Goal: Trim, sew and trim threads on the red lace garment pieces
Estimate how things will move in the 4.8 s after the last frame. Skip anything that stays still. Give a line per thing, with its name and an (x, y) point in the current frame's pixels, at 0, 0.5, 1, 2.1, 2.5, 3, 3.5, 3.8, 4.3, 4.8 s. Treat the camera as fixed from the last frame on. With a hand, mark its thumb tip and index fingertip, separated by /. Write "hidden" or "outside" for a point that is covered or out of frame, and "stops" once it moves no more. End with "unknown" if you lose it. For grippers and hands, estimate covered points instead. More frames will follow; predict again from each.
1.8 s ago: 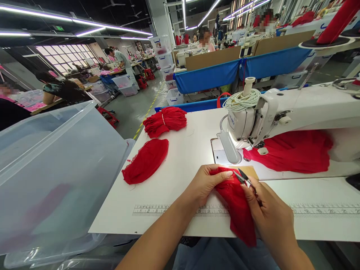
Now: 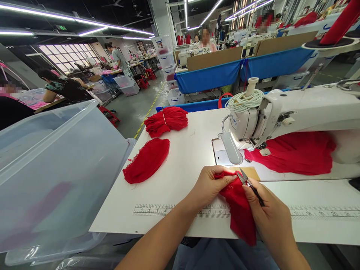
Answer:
red lace fabric piece: (239, 204) (241, 207) (242, 208) (240, 211) (240, 211) (241, 212) (241, 211) (244, 210) (241, 207) (241, 207)
thread snips: (249, 184) (258, 182) (255, 184) (253, 182) (257, 181) (249, 181) (260, 176) (256, 181) (256, 180) (256, 188)
left hand: (242, 177)/(242, 178) (243, 179)/(242, 181) (242, 178)/(240, 180) (248, 187)/(242, 190) (244, 183)/(239, 186) (244, 182)/(239, 184) (246, 182)/(241, 185) (245, 179)/(239, 180) (243, 176)/(239, 178) (243, 176)/(240, 178)
right hand: (245, 186)/(239, 180) (245, 182)/(244, 178) (245, 181)/(243, 180) (245, 177)/(247, 187) (251, 182)/(246, 178) (253, 189)/(246, 177) (256, 178)/(248, 175) (242, 181)/(243, 185) (250, 183)/(247, 175) (253, 191)/(252, 181)

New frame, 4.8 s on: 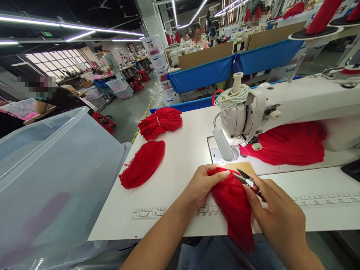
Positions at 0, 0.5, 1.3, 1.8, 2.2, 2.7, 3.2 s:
thread snips: (250, 183) (256, 181) (248, 183) (248, 183) (243, 182) (248, 184) (242, 180)
left hand: (235, 173)/(233, 175) (235, 174)/(235, 181) (236, 172)/(230, 179) (236, 173)/(230, 179) (235, 173)/(229, 180) (233, 173)/(231, 176) (236, 173)/(228, 181)
right hand: (247, 187)/(246, 177) (244, 181)/(243, 176) (246, 187)/(246, 179) (244, 185)/(244, 179) (243, 183)/(238, 183) (244, 188)/(245, 182) (243, 183)/(239, 180)

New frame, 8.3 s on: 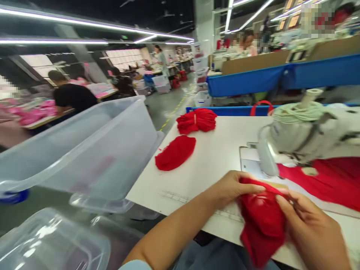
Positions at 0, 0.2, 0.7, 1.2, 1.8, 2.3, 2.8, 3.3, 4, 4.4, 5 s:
red lace fabric piece: (263, 218) (268, 220) (268, 219) (265, 223) (270, 220) (268, 221) (266, 221) (263, 224) (266, 223) (267, 220) (268, 221)
thread snips: hidden (298, 204) (302, 205) (277, 201) (334, 207) (303, 199) (296, 202) (274, 202) (299, 208) outside (310, 200)
left hand: (273, 192)/(267, 191) (277, 192)/(269, 189) (276, 190)/(271, 189) (278, 194)/(273, 193) (278, 191)/(275, 191) (277, 193)/(272, 196) (280, 194)/(277, 195) (277, 194)/(274, 195) (288, 205)/(276, 201) (280, 196)/(268, 199) (271, 201)/(258, 195)
right hand: (279, 199)/(276, 194) (281, 195)/(276, 192) (287, 194)/(282, 190) (279, 197)/(268, 187) (300, 191)/(298, 197) (285, 187)/(283, 193) (281, 187)/(276, 191) (278, 195)/(267, 190) (281, 192)/(279, 198) (338, 256)/outside (283, 191)/(278, 191)

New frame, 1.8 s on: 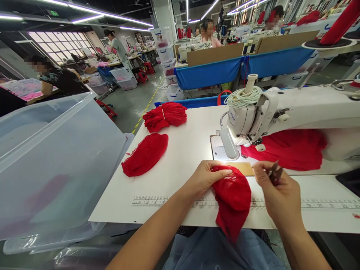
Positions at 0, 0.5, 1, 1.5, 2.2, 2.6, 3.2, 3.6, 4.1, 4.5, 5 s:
thread snips: (274, 173) (255, 173) (250, 177) (236, 181) (253, 182) (314, 223) (260, 172) (254, 181) (254, 183) (250, 174) (240, 174)
left hand: (237, 172)/(236, 171) (237, 173)/(234, 176) (238, 174)/(237, 175) (237, 174)/(236, 175) (245, 182)/(237, 180) (240, 175)/(232, 180) (235, 180)/(224, 179) (239, 173)/(234, 174) (228, 159)/(230, 169) (234, 161)/(238, 164) (236, 165)/(242, 168)
right hand: (253, 167)/(252, 172) (242, 166)/(242, 172) (239, 167)/(237, 171) (238, 174)/(230, 172) (239, 171)/(238, 177) (276, 216)/(270, 227) (242, 170)/(238, 171) (242, 172)/(236, 171) (242, 179)/(242, 184) (249, 178)/(240, 169) (245, 177)/(236, 173)

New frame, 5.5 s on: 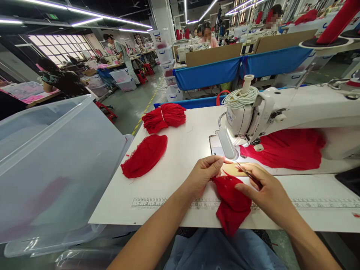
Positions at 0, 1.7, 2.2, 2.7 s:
red lace fabric piece: (232, 202) (203, 184) (220, 191) (216, 185)
thread snips: (250, 176) hidden (272, 182) outside
left hand: (227, 159)/(234, 166) (197, 170)/(200, 171) (222, 184)/(222, 181) (214, 181)/(216, 176)

